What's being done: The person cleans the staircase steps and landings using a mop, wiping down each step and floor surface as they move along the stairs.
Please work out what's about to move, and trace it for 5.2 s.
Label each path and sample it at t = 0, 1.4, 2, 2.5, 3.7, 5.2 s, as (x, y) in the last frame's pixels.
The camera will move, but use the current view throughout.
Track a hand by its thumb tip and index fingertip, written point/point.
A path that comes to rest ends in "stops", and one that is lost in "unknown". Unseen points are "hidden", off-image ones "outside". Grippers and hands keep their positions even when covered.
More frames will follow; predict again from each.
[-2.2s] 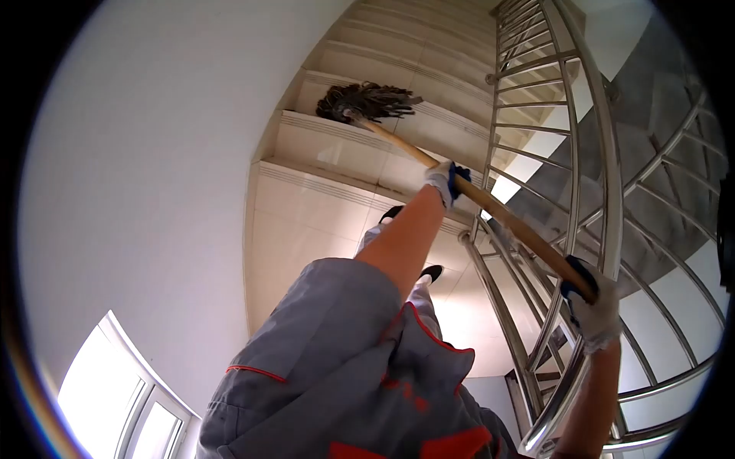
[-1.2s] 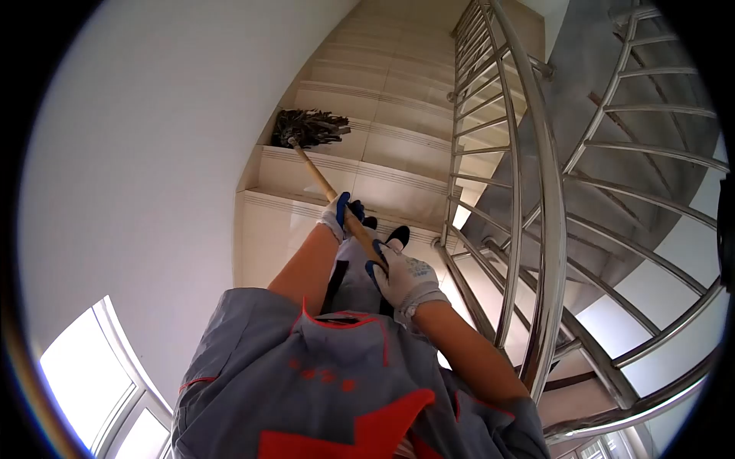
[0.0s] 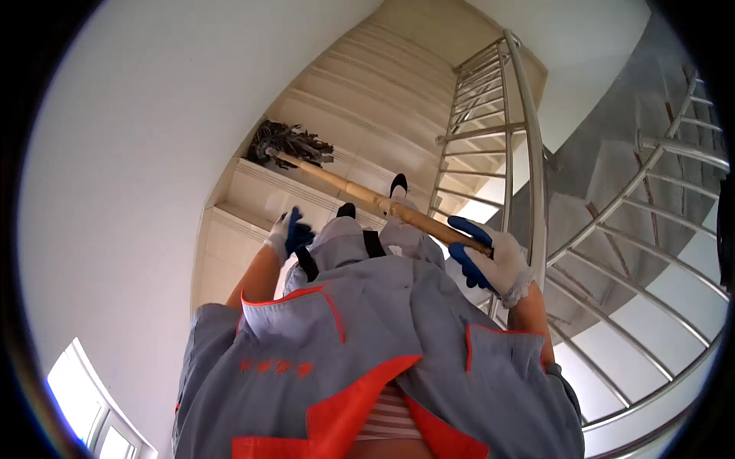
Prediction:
string mop with wooden handle: (349, 187) (351, 212) (347, 199) (365, 183) (344, 128) (385, 197)
left hand: (297, 208)/(304, 217) (289, 272)/(291, 272) (346, 242)/(345, 243) (360, 200)/(347, 200) (373, 217)/(368, 224) (374, 179)/(369, 181)
right hand: (463, 253)/(456, 230) (516, 218)/(503, 190) (545, 166)/(535, 154) (587, 159)/(562, 112) outside outside

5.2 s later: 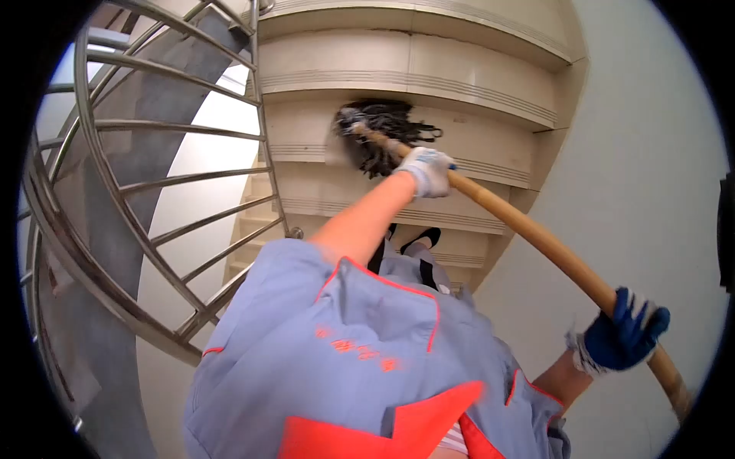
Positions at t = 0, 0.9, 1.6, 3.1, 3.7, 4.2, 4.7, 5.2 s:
string mop with wooden handle: (462, 184) (500, 205) (491, 235) (458, 205) (532, 249) (527, 246) (444, 187) (467, 195)
left hand: (444, 184)/(443, 178) (482, 198)/(488, 191) (468, 223)/(471, 216) (437, 195)/(440, 187) (510, 232)/(516, 226) (505, 235)/(506, 230) (421, 183)/(422, 176) (441, 189)/(443, 181)
right hand: (658, 323)/(651, 323) (579, 379)/(600, 382) (571, 407)/(580, 401) (598, 365)/(596, 363) (571, 412)/(572, 423) (597, 392)/(605, 395) (612, 311)/(611, 301) (620, 345)/(614, 351)

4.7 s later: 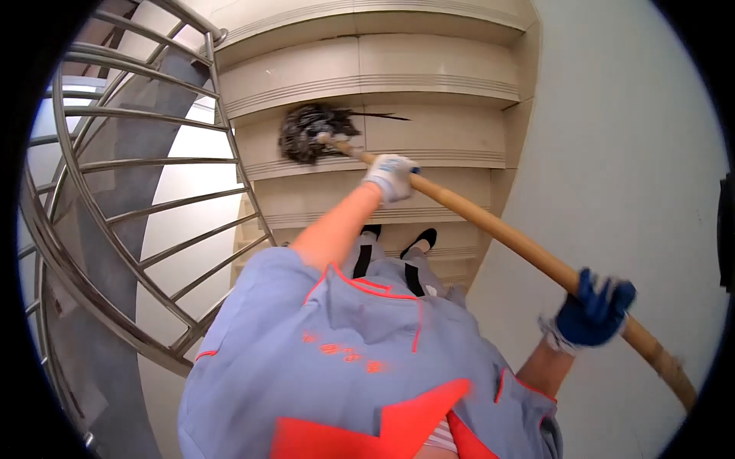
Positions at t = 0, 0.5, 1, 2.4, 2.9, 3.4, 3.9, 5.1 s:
string mop with wooden handle: (430, 189) (452, 195) (517, 224) (501, 224) (504, 258) (431, 215) (486, 207) (445, 191)
left hand: (409, 186)/(410, 179) (430, 190)/(431, 181) (499, 210)/(504, 207) (486, 208)/(493, 205) (483, 242)/(487, 238) (408, 212)/(410, 204) (466, 194)/(474, 188) (423, 191)/(427, 187)
right hand: (616, 298)/(614, 288) (625, 335)/(618, 343) (539, 400)/(563, 401) (521, 410)/(526, 412) (532, 423)/(547, 424) (571, 356)/(569, 353) (548, 392)/(557, 382) (624, 282)/(628, 265)

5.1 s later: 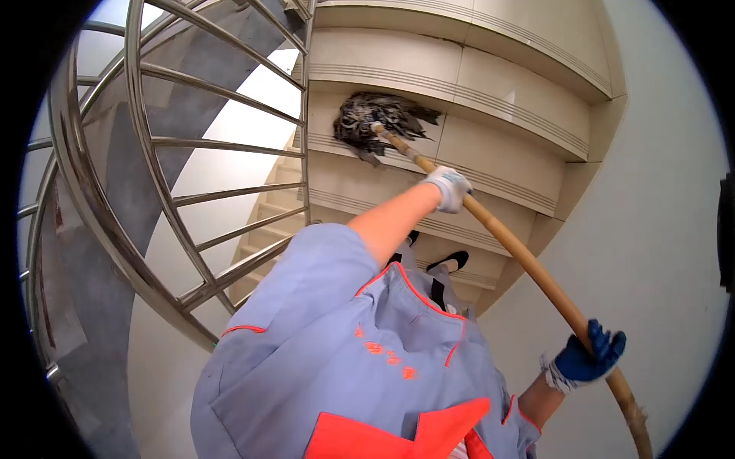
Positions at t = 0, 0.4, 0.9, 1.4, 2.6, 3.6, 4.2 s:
string mop with wooden handle: (475, 209) (424, 181) (485, 203) (555, 284) (410, 178) (525, 271) (481, 310)
left hand: (455, 202)/(460, 200) (400, 175)/(402, 170) (463, 192)/(466, 187) (541, 264)/(546, 264) (393, 171)/(396, 167) (513, 248)/(520, 252) (465, 292)/(469, 290)
right hand: (610, 349)/(618, 335) (572, 280)/(570, 274) (612, 354)/(617, 345) outside/(563, 451) (556, 288)/(554, 275) outside/(497, 452) outside

